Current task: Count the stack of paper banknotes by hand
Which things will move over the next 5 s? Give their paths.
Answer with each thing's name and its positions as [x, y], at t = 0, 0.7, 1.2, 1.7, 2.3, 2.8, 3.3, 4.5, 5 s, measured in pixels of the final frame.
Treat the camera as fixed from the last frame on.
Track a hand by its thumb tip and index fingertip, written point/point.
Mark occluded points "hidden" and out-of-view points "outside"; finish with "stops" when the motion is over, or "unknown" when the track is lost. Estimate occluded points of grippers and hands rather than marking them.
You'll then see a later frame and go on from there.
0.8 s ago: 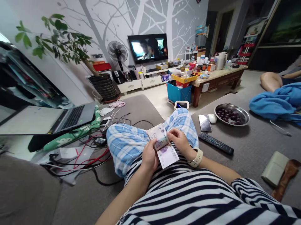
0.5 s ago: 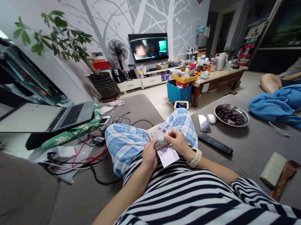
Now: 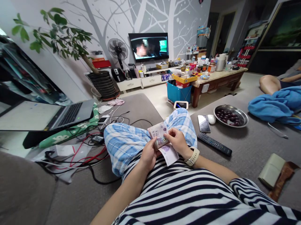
right hand: [164, 134]/[168, 138] [164, 135]/[168, 139] [167, 132]/[170, 137] [167, 133]/[170, 137] [168, 134]/[168, 137] [170, 132]/[170, 139] [171, 131]/[171, 141] [166, 133]/[169, 134] [167, 131]/[170, 134]

